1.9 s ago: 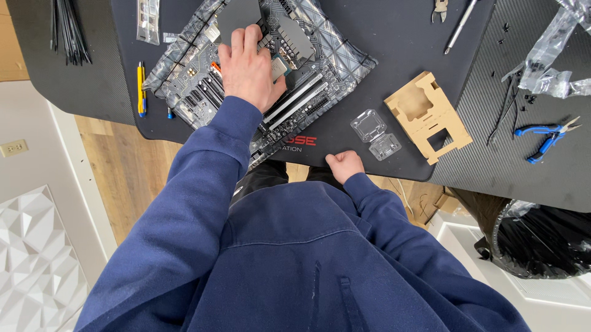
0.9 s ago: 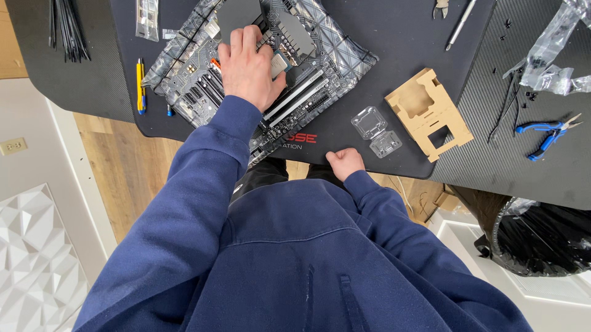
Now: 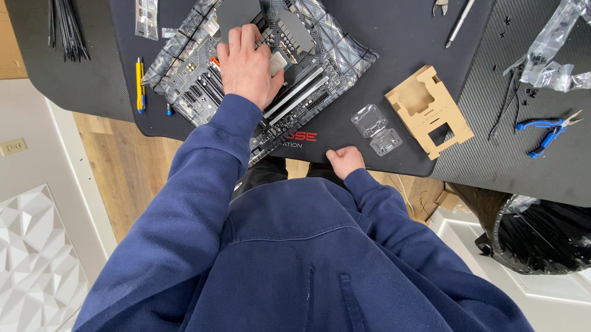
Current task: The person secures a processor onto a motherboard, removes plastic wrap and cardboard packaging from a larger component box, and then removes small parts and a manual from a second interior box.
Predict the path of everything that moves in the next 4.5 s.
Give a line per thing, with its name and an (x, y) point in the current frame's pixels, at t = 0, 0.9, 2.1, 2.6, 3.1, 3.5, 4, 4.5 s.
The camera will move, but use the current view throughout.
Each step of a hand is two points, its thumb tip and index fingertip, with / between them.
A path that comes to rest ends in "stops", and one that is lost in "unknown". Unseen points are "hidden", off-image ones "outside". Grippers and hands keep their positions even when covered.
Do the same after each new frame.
silver square processor: (276, 62) (276, 62) (292, 63) (296, 75) stops
black motherboard: (266, 74) (266, 74) (274, 81) (290, 97) stops
grid-patterned anti-static bag: (345, 53) (345, 53) outside (290, 6) (283, 5) stops
black plastic socket cover: hidden hidden (274, 85) (288, 103) (284, 105) (284, 105) (286, 103) (288, 91)
left hand: (283, 72)/(262, 61) (282, 72)/(262, 62) (183, 74)/(187, 82) (224, 144)/(230, 137) (220, 139)/(218, 137) (270, 116)/(270, 106) (273, 108)/(271, 105) (276, 87)/(276, 89)
right hand: (331, 155)/(343, 165) (331, 155)/(343, 165) (304, 163)/(304, 158) (353, 165)/(353, 161) (367, 169)/(357, 167) (367, 169)/(355, 172) stops

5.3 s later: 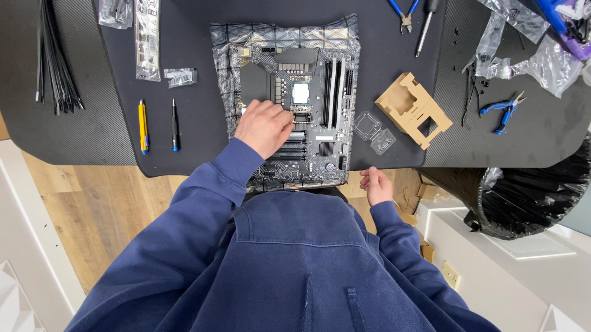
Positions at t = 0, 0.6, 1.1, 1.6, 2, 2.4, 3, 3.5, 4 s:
left hand: (288, 123)/(287, 123) (291, 126)/(289, 125) (293, 127)/(291, 122) (256, 125)/(254, 124) (240, 135)/(238, 137) (230, 137)/(229, 140) stops
right hand: (374, 167)/(362, 172) (368, 171)/(358, 176) (377, 159)/(372, 160) (316, 96)/(313, 90) (302, 102)/(301, 90) (301, 104)/(300, 87) (301, 103)/(302, 88) (301, 103)/(301, 86) (299, 99)/(301, 85)

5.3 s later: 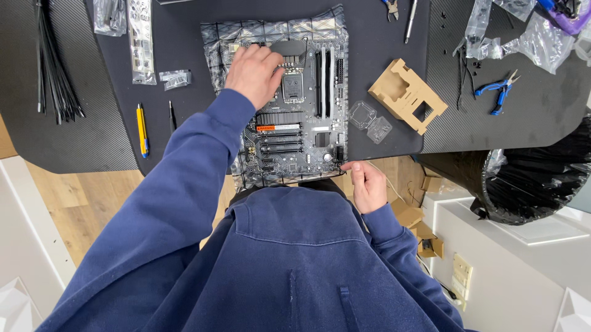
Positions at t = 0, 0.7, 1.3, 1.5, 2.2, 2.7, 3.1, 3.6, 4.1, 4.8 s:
black plastic socket cover: (293, 87) (293, 87) (293, 87) (293, 87) (371, 35) outside stops
left hand: (282, 69)/(279, 62) (291, 103)/(281, 68) (295, 105)/(283, 68) (294, 103)/(282, 67) (294, 100)/(281, 64) (295, 101)/(281, 65) (293, 98)/(281, 67) (293, 104)/(282, 67) (289, 116)/(281, 65) (288, 118)/(280, 67)
right hand: (356, 163)/(342, 169) (356, 160)/(341, 168) (350, 151)/(346, 151) (309, 105)/(314, 91) (370, 38)/(380, 56) (301, 41)/(306, 41) (307, 82)/(310, 82) (296, 123)/(307, 101) (281, 126)/(313, 118) (272, 127)/(306, 122)

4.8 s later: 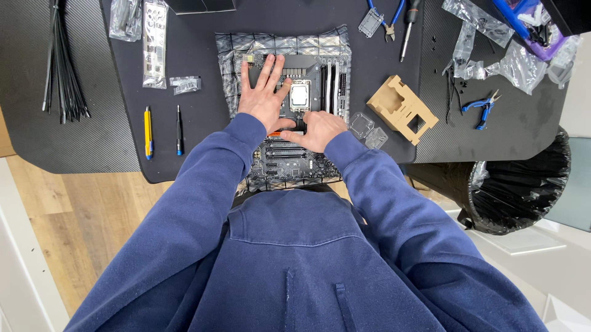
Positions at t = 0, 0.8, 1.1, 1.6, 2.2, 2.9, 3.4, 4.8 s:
yellow utility knife: (148, 133) (148, 133) (148, 133) (148, 133) (148, 133) (148, 133) (147, 127) (134, 126)
left hand: (295, 127)/(289, 80) (298, 125)/(290, 77) (297, 126)/(291, 76) (299, 125)/(290, 76) (291, 134)/(283, 107) (183, 146)/(165, 147) (160, 134)/(138, 133) (135, 140)/(138, 136)
right hand: (281, 134)/(312, 131) (355, 206)/(331, 167) (373, 246)/(340, 193) (367, 271)/(329, 211) (352, 235)/(324, 266) (358, 159)/(331, 179) (346, 158)/(322, 176) (179, 147)/(175, 168)

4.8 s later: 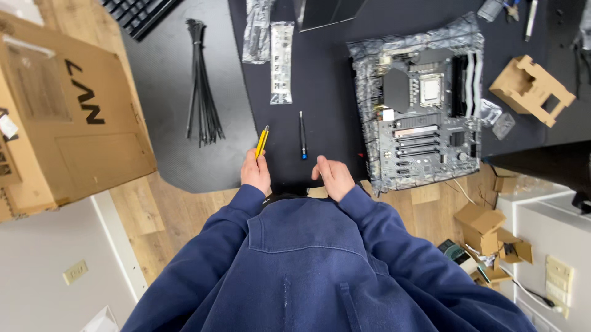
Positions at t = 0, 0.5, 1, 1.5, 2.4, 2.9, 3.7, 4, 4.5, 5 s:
yellow utility knife: (262, 142) (298, 130) (549, 174) outside outside (583, 138) outside outside outside outside
clear plastic clamshell: (496, 119) (496, 119) (496, 119) (496, 119) (496, 119) (511, 130) (584, 164) outside outside outside
left hand: (260, 155)/(261, 152) (292, 141)/(295, 143) (494, 174)/(490, 163) outside (555, 133)/(545, 134) (538, 130)/(524, 142) outside/(581, 162) outside/(573, 163) outside outside/(588, 160)
right hand: (320, 156)/(312, 177) (400, 182)/(385, 187) (570, 207)/(558, 210) outside (526, 145)/(535, 131) (518, 135)/(517, 121) (584, 173)/(576, 165) outside outside outside

